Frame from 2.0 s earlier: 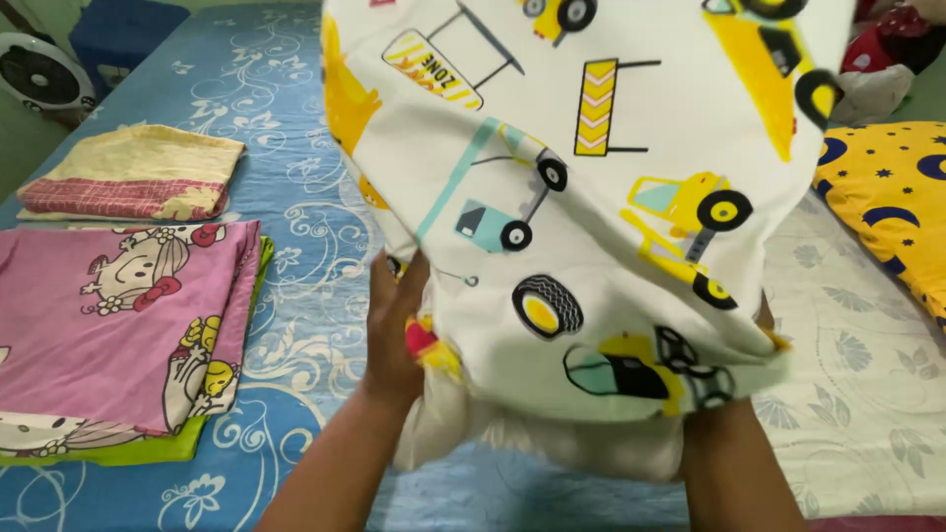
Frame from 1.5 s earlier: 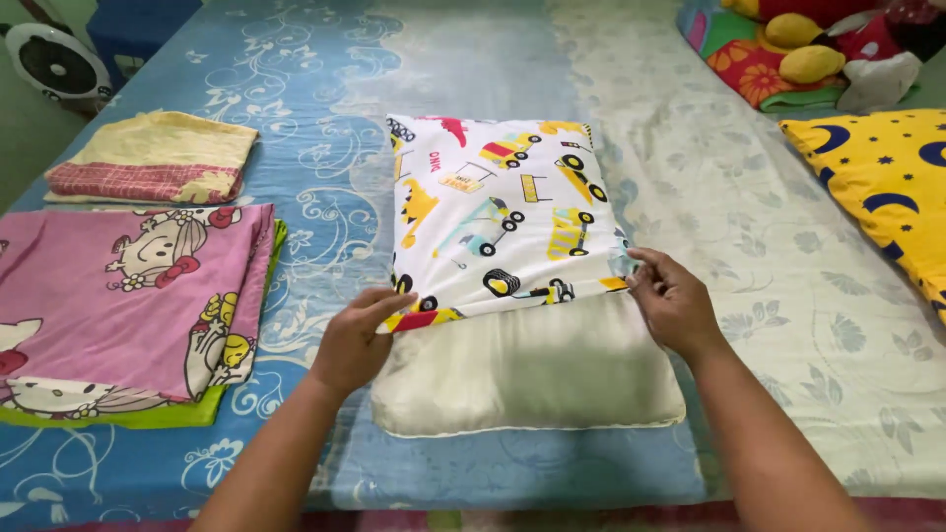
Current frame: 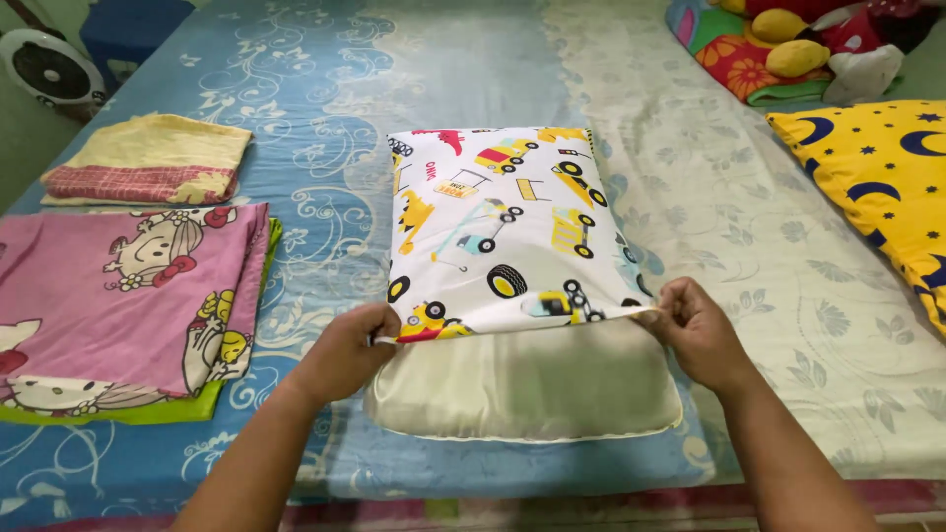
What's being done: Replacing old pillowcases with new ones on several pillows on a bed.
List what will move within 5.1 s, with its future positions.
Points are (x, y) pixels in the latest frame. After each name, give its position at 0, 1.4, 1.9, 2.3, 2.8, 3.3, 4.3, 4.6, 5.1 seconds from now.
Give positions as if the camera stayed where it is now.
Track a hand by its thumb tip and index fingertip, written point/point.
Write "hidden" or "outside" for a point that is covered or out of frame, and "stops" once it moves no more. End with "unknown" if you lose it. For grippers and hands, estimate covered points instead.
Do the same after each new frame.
white truck-print pillowcase: (510, 233) (510, 191) (501, 193) (496, 207) (512, 218) (498, 234) (515, 251) (520, 253) (534, 252)
cream bare pillow: (525, 378) (511, 264) (506, 275) (505, 272) (537, 284) (557, 288) (596, 320) (639, 304) (629, 305)
left hand: (389, 338)/(387, 330) (488, 344)/(483, 317) (494, 403)/(484, 379) (398, 327)/(402, 306) (448, 318)/(453, 304) (450, 317)/(429, 301) (518, 353)/(534, 304) (605, 321)/(635, 278) (587, 323)/(608, 322)
right hand: (647, 310)/(662, 311) (528, 279)/(542, 226) (520, 291)/(530, 238) (521, 303)/(525, 253) (526, 332)/(530, 296) (531, 342)/(530, 323) (631, 370)/(628, 333) (637, 348)/(630, 325) (683, 318)/(682, 325)

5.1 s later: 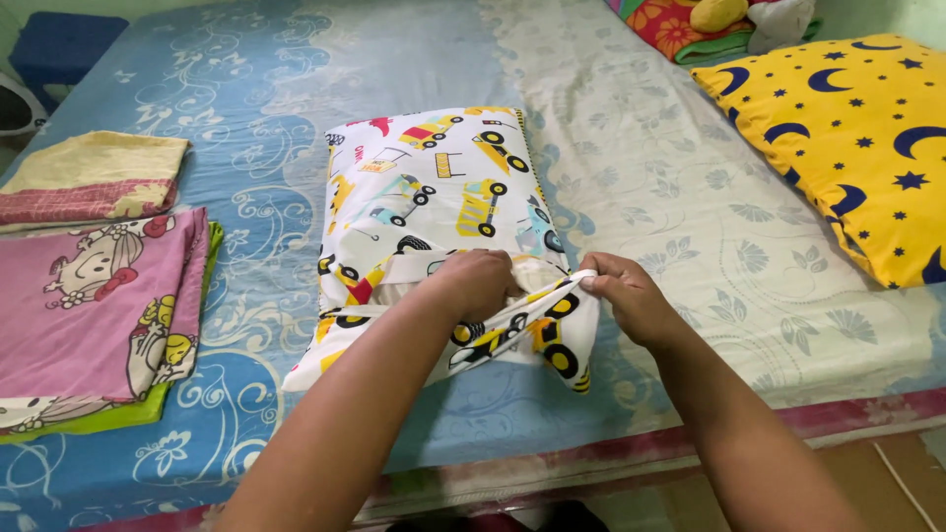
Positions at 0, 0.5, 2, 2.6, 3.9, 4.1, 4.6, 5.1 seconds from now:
white truck-print pillowcase: (440, 233) (442, 241) (407, 285) (423, 265) (408, 262) (405, 269) (418, 262) (401, 281)
left hand: (501, 298)/(524, 295) (532, 281)/(529, 289) (308, 397)/(309, 384) (506, 395)/(500, 353) (378, 347)/(364, 331) (322, 327)/(307, 317) (319, 283)/(318, 284) (403, 240)/(374, 195)
right hand: (586, 282)/(587, 289) (568, 260)/(569, 272) (543, 322)/(552, 316) (533, 288)/(540, 297) (475, 329)/(487, 309) (511, 313)/(519, 300) (508, 248)/(522, 237) (421, 246)/(435, 200)

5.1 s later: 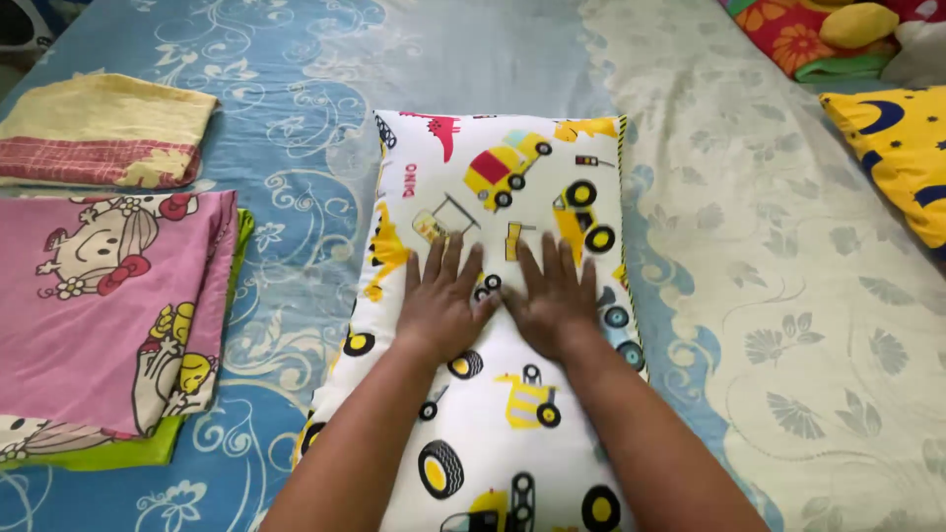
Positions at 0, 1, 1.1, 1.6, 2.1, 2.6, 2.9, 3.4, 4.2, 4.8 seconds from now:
white truck-print pillowcase: (488, 325) (526, 245) (516, 306) (529, 337) (529, 337) (529, 337) (529, 337) (529, 337) (567, 339) outside
left hand: (496, 278)/(471, 222) (369, 239)/(378, 222) (367, 297)/(390, 295) (517, 259)/(495, 217) (514, 201)/(488, 165) (509, 220)/(486, 188) (510, 227)/(485, 197) (472, 332)/(445, 279) (487, 304)/(477, 273) outside
right hand: (508, 282)/(532, 232) (683, 222)/(671, 205) (656, 289)/(629, 285) (537, 270)/(558, 223) (543, 213)/(565, 173) (549, 186)/(580, 160) (555, 212)/(592, 169) (585, 297)/(622, 249) (680, 289)/(698, 263) outside

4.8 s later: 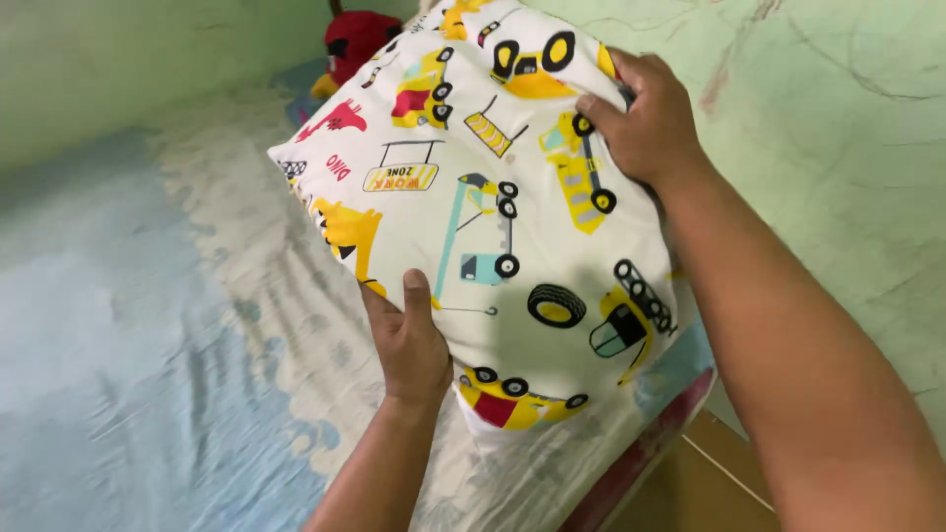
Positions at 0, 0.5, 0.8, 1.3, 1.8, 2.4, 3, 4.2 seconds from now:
white truck-print pillowcase: (495, 222) (561, 194) (569, 197) (561, 182) (409, 242) stops
left hand: (415, 274)/(386, 241) (543, 241)/(485, 222) (524, 235)/(486, 216) (442, 288)/(416, 263) (96, 516)/(75, 477) outside outside unknown
right hand: (582, 104)/(595, 55) (590, 219)/(625, 180) (598, 215)/(628, 178) (546, 230)/(566, 210) (231, 388)/(248, 342) outside outside outside

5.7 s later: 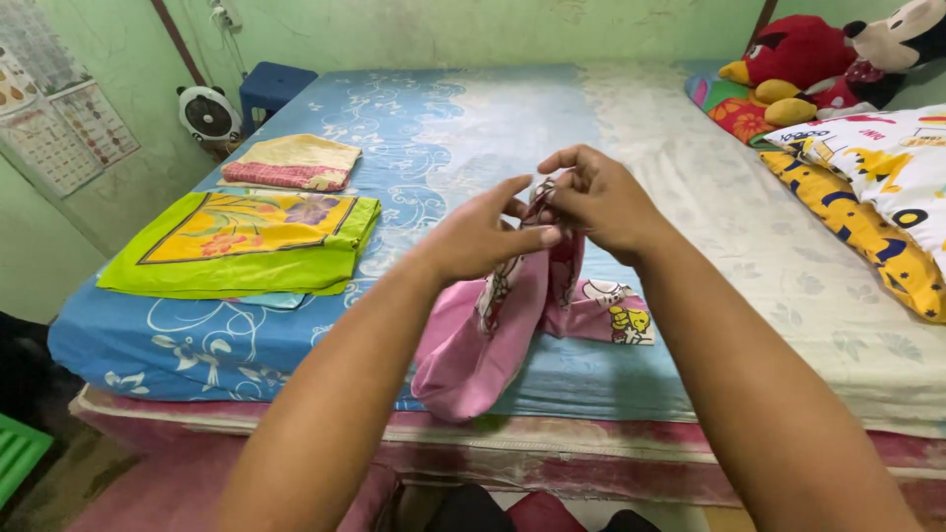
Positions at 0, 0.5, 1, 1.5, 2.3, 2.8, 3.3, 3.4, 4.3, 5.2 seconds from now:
pink Hello Kitty pillowcase: (510, 310) (494, 290) (515, 247) (509, 312) (539, 150) (550, 237) stops
left hand: (542, 235)/(523, 187) (506, 116)/(498, 122) (377, 123)/(380, 113) (420, 199)/(412, 217) (430, 161)/(430, 161) (430, 298)/(437, 293) (543, 245)/(533, 235) (521, 247)/(504, 231) (513, 214)/(491, 196) (528, 211)/(513, 194)
right hand: (560, 189)/(550, 171) (519, 244)/(540, 210) (643, 244)/(639, 247) (605, 202)/(598, 206) (694, 178)/(684, 174) (690, 327)/(667, 302) (560, 257)/(566, 235) (574, 254)/(584, 232) (605, 230)/(629, 213) (596, 186)/(619, 173)

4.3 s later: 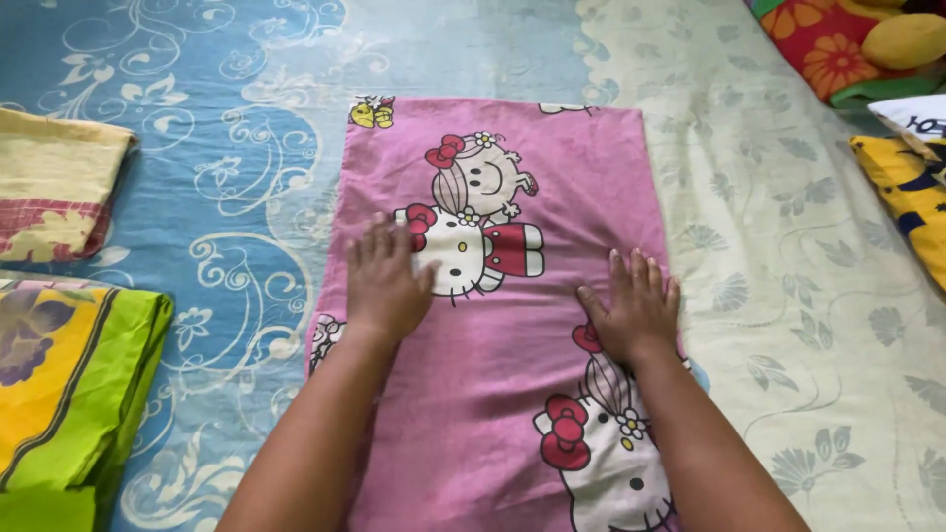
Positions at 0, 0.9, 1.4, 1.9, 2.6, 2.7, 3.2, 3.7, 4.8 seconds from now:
left hand: (423, 266)/(382, 228) (448, 262)/(420, 224) (409, 171)/(371, 137) (461, 299)/(428, 249) (416, 397)/(390, 339) (411, 432)/(387, 368) outside outside outside
right hand: (580, 290)/(620, 250) (566, 188)/(604, 156) (567, 189)/(606, 154) (559, 188)/(595, 153) (505, 369)/(535, 311) (495, 385)/(525, 323) outside outside outside

